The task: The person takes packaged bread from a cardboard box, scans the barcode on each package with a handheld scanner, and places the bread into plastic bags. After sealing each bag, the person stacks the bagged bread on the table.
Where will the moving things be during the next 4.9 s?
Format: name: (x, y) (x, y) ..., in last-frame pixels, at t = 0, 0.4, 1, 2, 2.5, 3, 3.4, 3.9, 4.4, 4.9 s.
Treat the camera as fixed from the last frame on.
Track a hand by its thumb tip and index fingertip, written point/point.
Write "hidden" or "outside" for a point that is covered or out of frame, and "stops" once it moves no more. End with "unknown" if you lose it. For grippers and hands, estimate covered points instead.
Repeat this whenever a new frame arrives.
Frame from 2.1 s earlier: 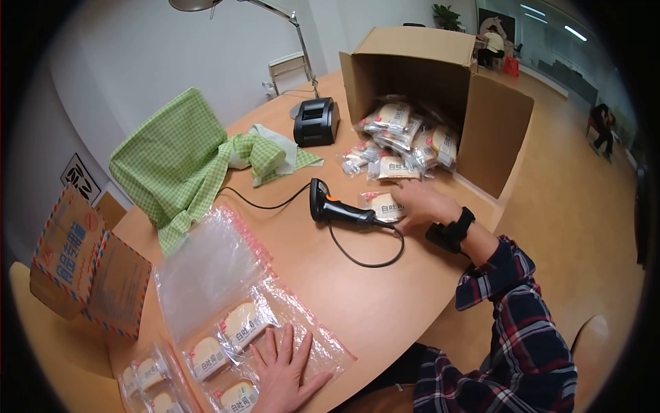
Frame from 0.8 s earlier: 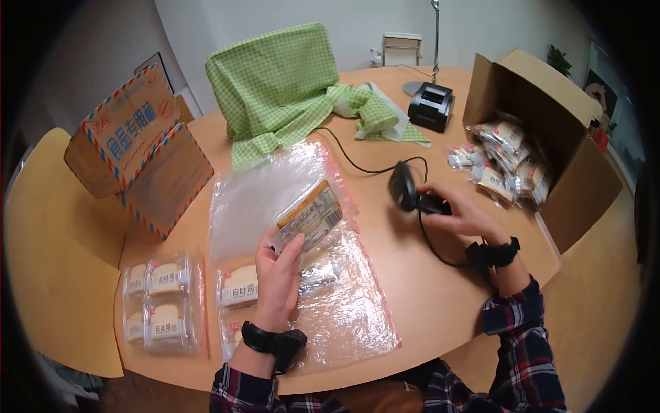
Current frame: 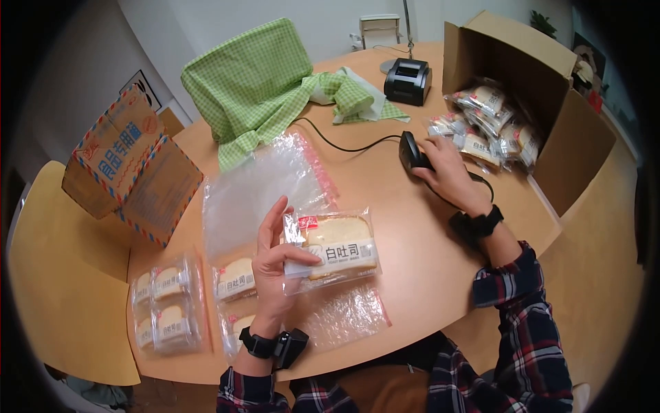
packaged bread slice: (334, 248) (392, 225) (335, 311) (329, 308) (325, 311) (164, 312) (167, 321) stops
clear plastic bag with red strip: (304, 305) (300, 291) (284, 297) (276, 301) (263, 304) (139, 303) (150, 308) (164, 299) stops
clear plastic bag with red strip: (263, 194) (263, 194) (263, 194) (263, 194) (263, 194) (263, 194) (263, 194) (263, 194) (285, 208) (296, 260)
left hand: (322, 262)/(319, 262) (340, 292)/(325, 265) (330, 298)/(325, 293) (271, 311)/(258, 281) (229, 320)/(216, 296) (112, 305)/(106, 297) (153, 309)/(139, 286) (172, 294)/(159, 273) (308, 251)/(313, 234) (317, 310)/(329, 300)
right hand: (418, 174)/(419, 148) (396, 199)/(393, 201) (340, 296)/(335, 284) (323, 273)/(341, 256) (329, 261)/(326, 234) (162, 277)/(163, 254) (180, 285)/(185, 265) (305, 207)/(314, 205) (348, 243)/(353, 235) (477, 115)/(485, 112)

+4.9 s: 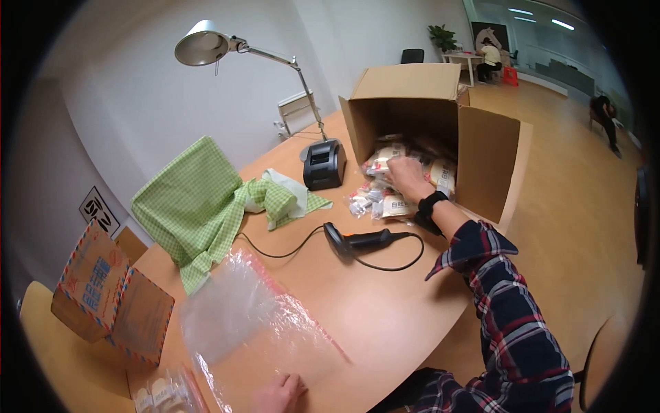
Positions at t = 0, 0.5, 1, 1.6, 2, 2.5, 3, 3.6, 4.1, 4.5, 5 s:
black handheld barcode scanner: (351, 243) (351, 243) (337, 255) (337, 250) (355, 232) stops
clear plastic bag with red strip: (268, 356) (274, 361) (274, 361) (274, 361) (274, 361) (274, 361) (286, 362) (287, 365) (298, 362) stops
packaged bread slice: (386, 159) (310, 309) (251, 300) (269, 304) (307, 320) (343, 295) (300, 354) (240, 361) stops
packaged bread slice: hidden (400, 169) (400, 169) (400, 169) (400, 169) (400, 169) (400, 169) (400, 169) (400, 169) (401, 165) (284, 303)
left hand: (293, 391)/(300, 381) (307, 321)/(302, 300) (248, 310)/(236, 296) (263, 323)/(263, 316) (306, 338)/(305, 329) (299, 348)/(294, 347) (320, 398)/(292, 361) (321, 410)/(292, 380) (295, 401)/(279, 373) (293, 399)/(279, 371) (289, 310)/(253, 278)
right hand: (386, 175)/(393, 169) (305, 286)/(302, 280) (348, 270)/(335, 245) (346, 263)/(339, 244) (319, 269)/(317, 259) (332, 266)/(335, 269) (311, 334)/(315, 333) (265, 364)/(257, 362) (308, 271)/(305, 269) (399, 181)/(399, 179) (294, 287)/(288, 281)

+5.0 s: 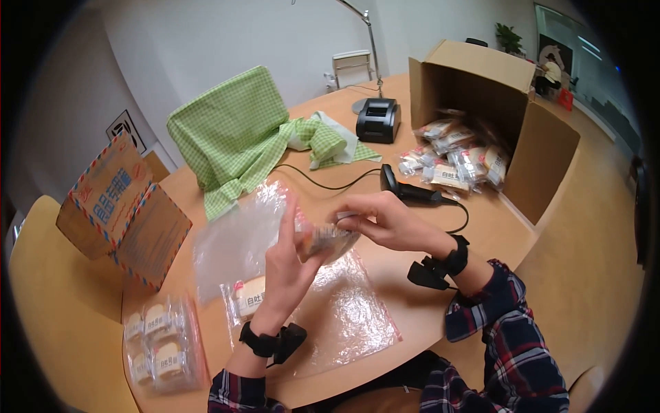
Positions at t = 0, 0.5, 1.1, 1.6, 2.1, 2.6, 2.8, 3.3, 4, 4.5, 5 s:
black handheld barcode scanner: (403, 189) (397, 193) (335, 246) (396, 193) (394, 196) (394, 196) (394, 196) (394, 196) (394, 196) (397, 194) (346, 245)
clear plastic bag with red strip: (315, 315) (315, 315) (315, 315) (315, 315) (313, 309) (297, 311) (298, 312) (308, 307) stops
packaged bread slice: (328, 241) (265, 240) (269, 242) (330, 265) (389, 240) (312, 325) (258, 348) hidden hidden hidden (251, 349)
packaged bread slice: hidden hidden (453, 141) (453, 141) (453, 141) (453, 141) (453, 141) (453, 141) (384, 179) (303, 247) (274, 230)
left hand: (330, 250)/(299, 206) (252, 248)/(254, 240) (263, 255)/(253, 245) (326, 284)/(326, 280) (338, 311)/(329, 305) (318, 292)/(314, 293) (321, 294)/(316, 294) (311, 316)/(303, 282) (306, 305)/(288, 252) (279, 255)/(279, 250) (270, 252)/(259, 244)
right hand: (345, 225)/(338, 217) (401, 206)/(400, 185) (351, 262)/(344, 240) (383, 201)/(392, 191) (384, 208)/(393, 218) (324, 317)/(326, 318) (303, 338)/(302, 340) (396, 176)/(400, 175) (397, 148)/(396, 143) (397, 211)/(402, 189) (361, 266)/(348, 236)

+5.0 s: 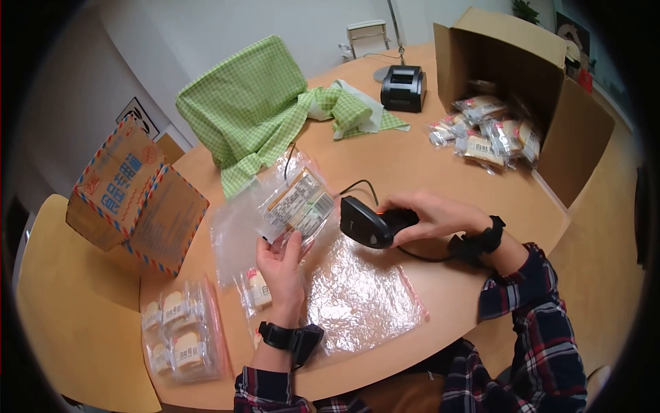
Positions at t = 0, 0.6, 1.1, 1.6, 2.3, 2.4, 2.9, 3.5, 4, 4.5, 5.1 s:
black handheld barcode scanner: (379, 223) (433, 163) (436, 164) (436, 164) (436, 164) (436, 164) (436, 164) (436, 164) (436, 164) (403, 194) (435, 165)
packaged bread slice: (299, 206) (349, 252) (388, 208) (387, 247) (365, 246) (352, 251) (321, 262) stops
packaged bread slice: (483, 151) (483, 151) (483, 151) (483, 151) (483, 151) (483, 151) (483, 151) (480, 143) (359, 236) (308, 220) (348, 245)
left hand: (295, 233)/(283, 223) (324, 248)/(312, 256) (365, 288)/(352, 272) (351, 282)/(344, 283) (357, 287)/(351, 283) (365, 289)/(358, 286) (386, 311)/(377, 284) (352, 344)/(337, 304) (350, 249)/(343, 230) (303, 236)/(300, 223) (328, 246)/(325, 246)
right hand: (397, 247)/(383, 213) (430, 170)/(439, 150) (402, 180)/(400, 176) (389, 217)/(388, 215) (378, 236)/(376, 238) (370, 240)/(373, 240) (367, 225)/(364, 220) (478, 150)/(477, 149) (385, 200)/(377, 180) (418, 216)/(407, 185) (441, 182)/(440, 164)

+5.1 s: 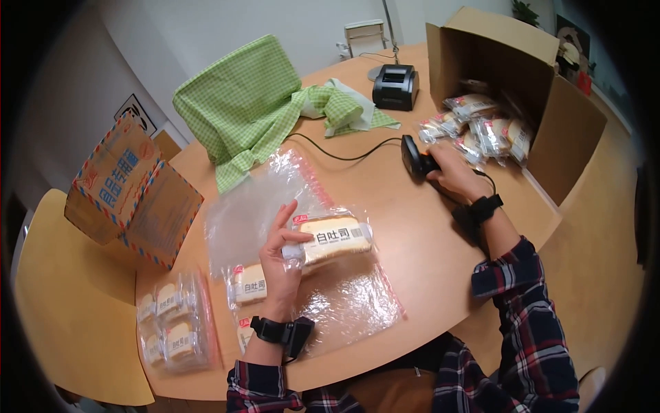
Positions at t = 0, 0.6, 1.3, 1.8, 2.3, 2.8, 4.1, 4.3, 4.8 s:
clear plastic bag with red strip: (315, 294) (317, 290) (304, 291) (280, 303) (251, 325) (151, 332) (170, 320) stops
packaged bread slice: (253, 283) (253, 283) (253, 283) (243, 284) (234, 303) (142, 308) hidden hidden hidden
packaged bread slice: (249, 332) (249, 332) (249, 332) (246, 340) (243, 347) (147, 343) hidden hidden hidden
packaged bread slice: (308, 255) (308, 255) (308, 255) (308, 255) (295, 259) (166, 292) stops
packaged bread slice: (332, 237) (405, 221) (335, 310) (321, 316) (301, 330) (170, 341) stops
left hand: (313, 238)/(309, 238) (357, 298)/(346, 285) (346, 293)/(343, 290) (284, 316)/(269, 297) (237, 324)/(224, 310) (135, 331)/(133, 327) (273, 239)/(266, 218) (275, 228)/(268, 217) (268, 225)/(269, 225)
right hand: (429, 179)/(427, 160) (402, 187)/(407, 194) (348, 285)/(352, 274) (349, 273)/(364, 254) (321, 259)/(329, 255) (179, 304)/(187, 301) (302, 207)/(304, 207) (323, 213)/(319, 206) (501, 146)/(509, 138)

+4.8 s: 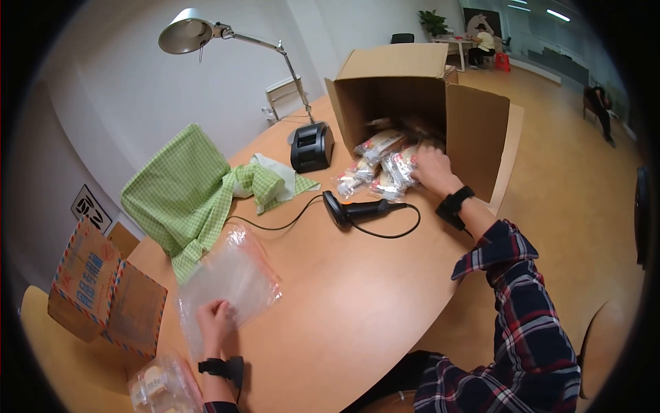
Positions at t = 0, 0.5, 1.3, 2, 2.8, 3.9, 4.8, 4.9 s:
clear plastic bag with red strip: (229, 289) (228, 293) (271, 341) (271, 341) (271, 341) (279, 352) (278, 358) (283, 362)
packaged bread slice: (431, 160) (427, 162) (288, 294) (234, 289) (262, 304) (313, 311) (231, 365) (230, 366)
left hand: (226, 305)/(227, 305) (221, 310)/(216, 316) (276, 333)/(254, 316) (232, 302)/(226, 289) (250, 306)/(246, 302) (297, 341)/(294, 342) (323, 402)/(321, 370) (319, 405)/(317, 369)
right hand: (414, 172)/(420, 162) (423, 158)/(424, 158) (287, 262)/(288, 263) (353, 221)/(350, 201) (353, 219)/(344, 201) (309, 283)/(313, 285) (253, 351)/(257, 354) (249, 351)/(257, 356)

